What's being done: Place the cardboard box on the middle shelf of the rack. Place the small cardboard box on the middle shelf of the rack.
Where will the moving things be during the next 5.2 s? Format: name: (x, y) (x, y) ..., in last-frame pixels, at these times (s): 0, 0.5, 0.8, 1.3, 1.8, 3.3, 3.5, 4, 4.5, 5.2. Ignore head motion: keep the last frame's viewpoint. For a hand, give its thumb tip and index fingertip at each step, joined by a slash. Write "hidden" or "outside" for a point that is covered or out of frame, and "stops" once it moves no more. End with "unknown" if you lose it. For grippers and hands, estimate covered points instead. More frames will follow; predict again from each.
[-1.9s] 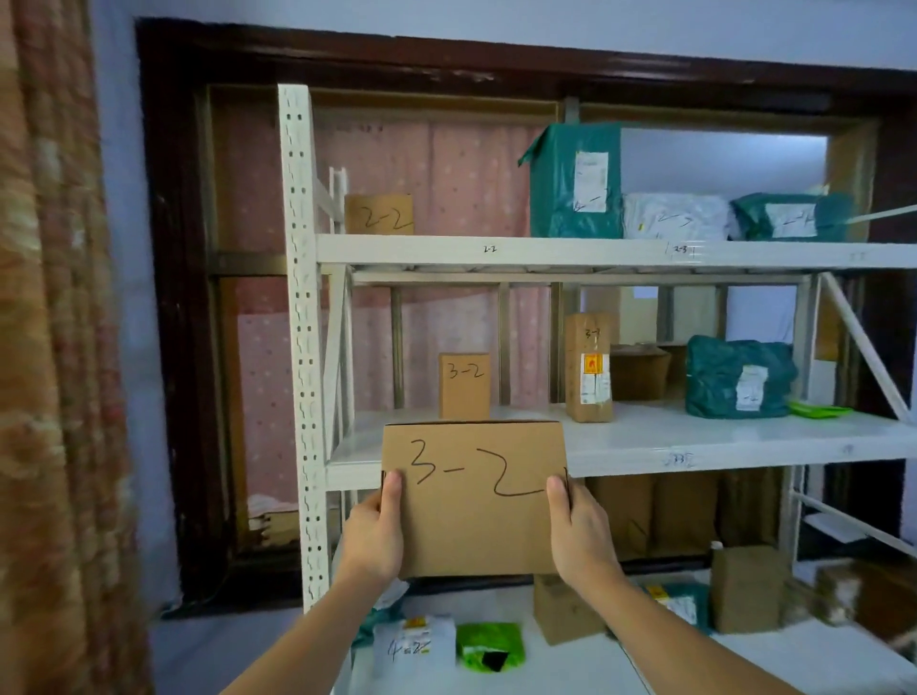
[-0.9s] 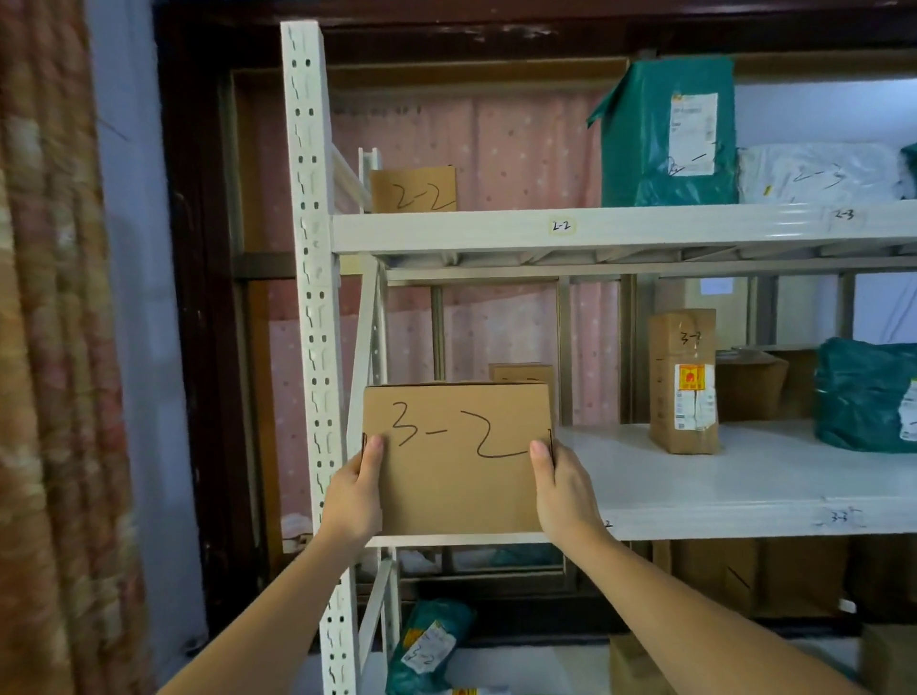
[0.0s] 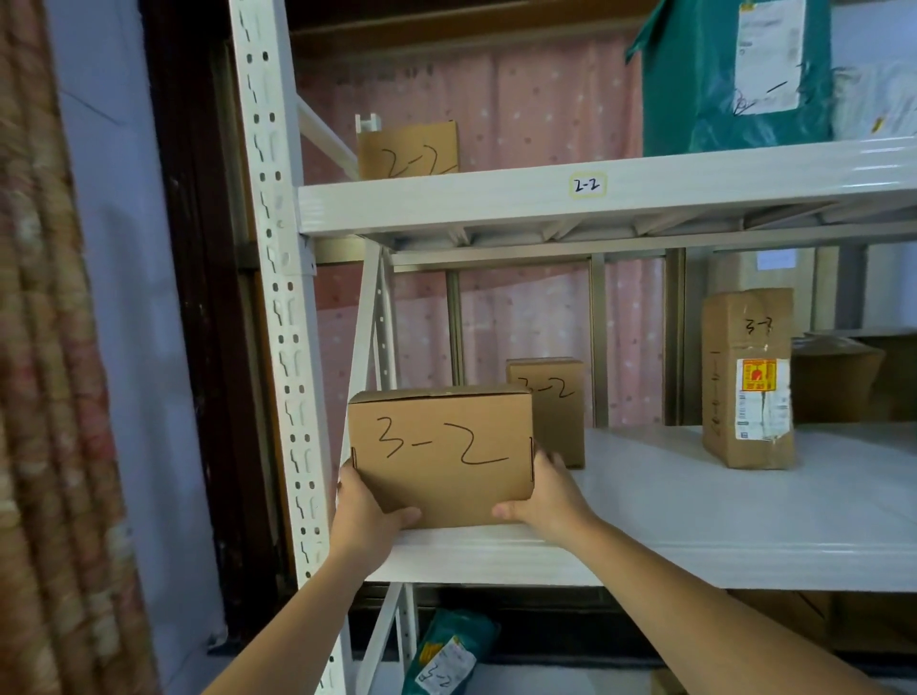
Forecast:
wide cardboard box marked 3-2: (441, 457) (435, 445) (434, 439) (438, 430) (440, 427) (442, 422) (442, 422) (442, 422) (442, 422) hidden
left hand: (418, 519)/(370, 477) (414, 495)/(357, 476) (409, 485)/(362, 472) (409, 472)/(368, 450) (405, 470)/(379, 455) (423, 489)/(407, 493) (478, 506)/(448, 492) (600, 691)/(525, 619) outside unknown
right hand: (490, 510)/(524, 438) (484, 495)/(514, 472) (479, 487)/(509, 471) (491, 470)/(509, 471) (504, 463)/(516, 464) (564, 491)/(587, 495) (598, 513)/(619, 491) (694, 623)/(680, 563) outside outside

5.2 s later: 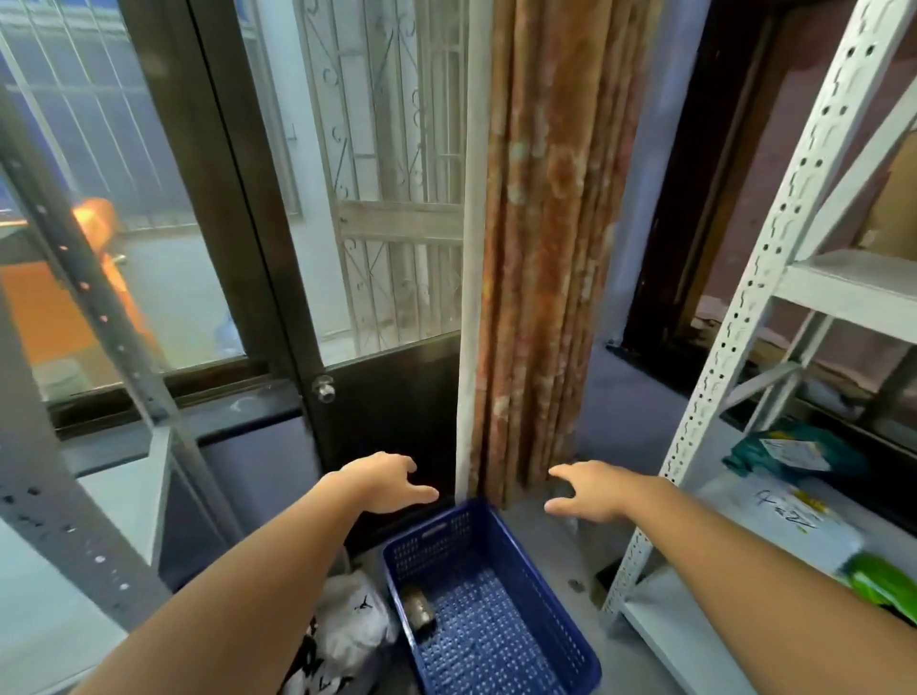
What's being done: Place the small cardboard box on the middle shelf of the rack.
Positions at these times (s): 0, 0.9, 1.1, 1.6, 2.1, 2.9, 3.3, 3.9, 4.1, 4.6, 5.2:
small cardboard box with white label marked 3-4: (417, 609) (417, 609) (417, 609) (417, 609) (417, 609) (416, 613) (424, 627) (464, 573) (471, 531) (487, 369) (533, 277)
left hand: (438, 491)/(412, 464) (447, 483)/(425, 476) (445, 484)/(427, 485) (422, 512)/(411, 508) (424, 582)/(414, 579) (420, 594)/(413, 587) (413, 602)/(408, 604) (451, 549)/(445, 553) (451, 509)/(454, 516) (462, 347)/(463, 357) (506, 249)/(509, 262)
right hand: (544, 503)/(550, 464) (517, 483)/(523, 466) (511, 482)/(519, 473) (471, 523)/(484, 513) (452, 590)/(461, 577) (432, 616)/(442, 625) (441, 624)/(441, 632) (480, 561)/(484, 573) (487, 515)/(487, 527) (507, 346)/(505, 372) (564, 247)/(562, 279)

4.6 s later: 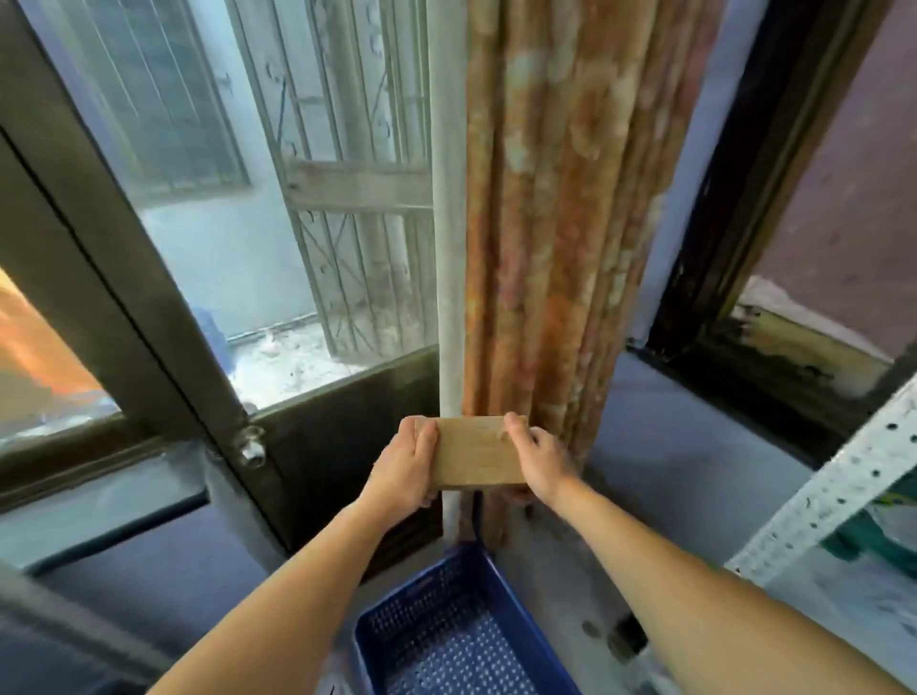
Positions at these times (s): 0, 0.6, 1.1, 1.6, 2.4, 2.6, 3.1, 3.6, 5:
small cardboard box with white label marked 3-4: (476, 451) (565, 344) outside hidden hidden hidden hidden hidden hidden
left hand: (434, 421)/(438, 431) (508, 284)/(513, 300) outside unknown
right hand: (508, 413)/(505, 444) (636, 282)/(617, 332) outside unknown

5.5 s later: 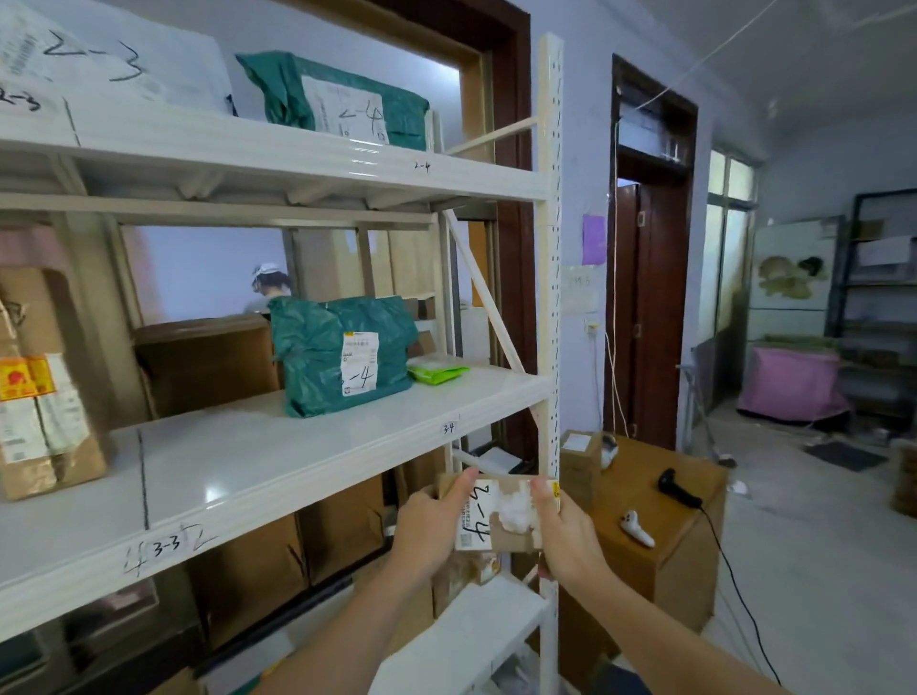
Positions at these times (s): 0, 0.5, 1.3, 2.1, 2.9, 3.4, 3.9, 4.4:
small cardboard box with white label marked 3-4: (499, 513) (417, 445) (282, 400) (254, 394) (257, 385) stops
left hand: (470, 471)/(471, 502) (384, 415)/(368, 431) (281, 439)/(269, 430) (253, 435)/(238, 420) (258, 409)/(227, 421) (259, 408)/(228, 414) (263, 412)/(231, 415) (256, 428)/(198, 427)
right hand: (536, 480)/(518, 498) (443, 405)/(434, 430) (299, 435)/(303, 413) (273, 419)/(279, 416) (283, 406)/(289, 422) (284, 407)/(290, 423) (286, 405)/(288, 415) (296, 403)/(305, 418)

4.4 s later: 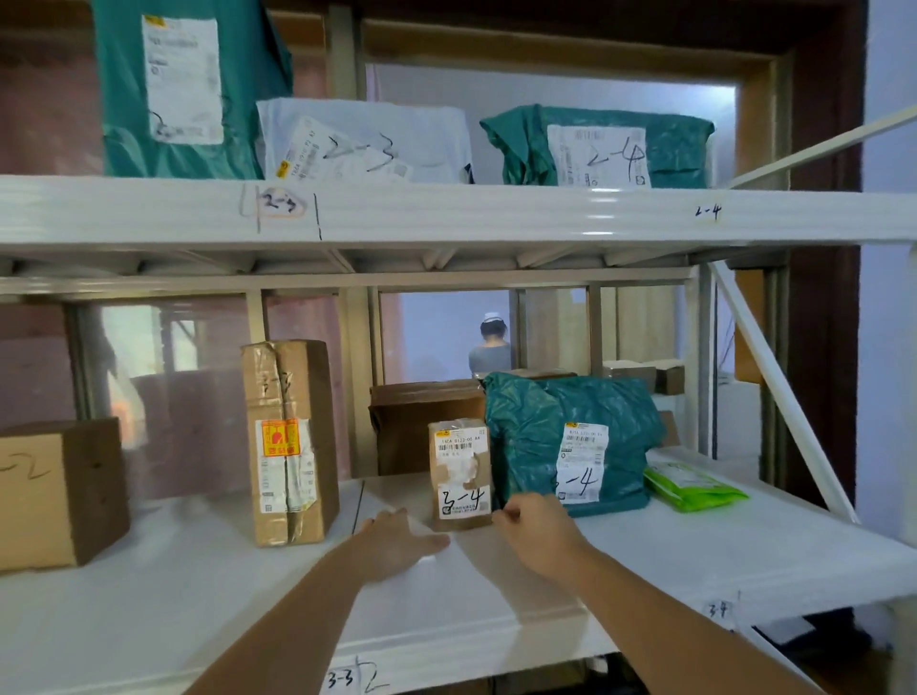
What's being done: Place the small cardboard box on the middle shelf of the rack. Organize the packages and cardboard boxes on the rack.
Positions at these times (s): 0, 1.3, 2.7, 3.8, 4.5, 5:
left hand: (452, 533)/(402, 509) outside unknown
right hand: (498, 511)/(507, 536) outside outside outside outside outside

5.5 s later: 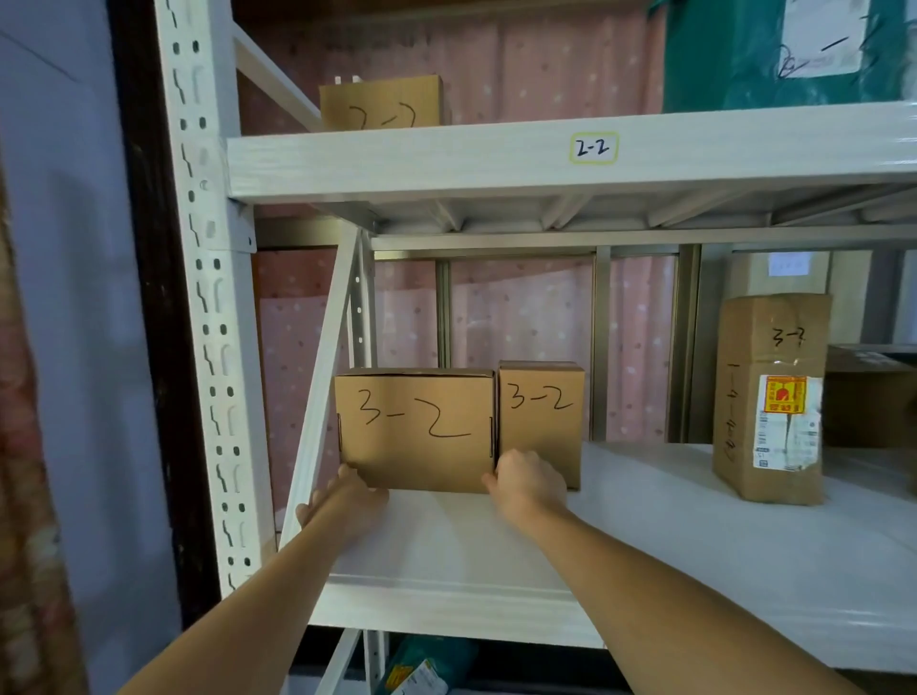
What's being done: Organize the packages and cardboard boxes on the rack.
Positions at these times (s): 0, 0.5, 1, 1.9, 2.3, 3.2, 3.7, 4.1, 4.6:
left hand: (381, 485)/(362, 480) (378, 484)/(361, 476) (373, 485)/(355, 464) (455, 523)/(416, 502) outside/(515, 622) outside outside outside outside
right hand: (488, 471)/(501, 483) (495, 462)/(501, 472) (495, 464)/(500, 474) (550, 533)/(572, 522) outside/(629, 624) outside outside outside outside

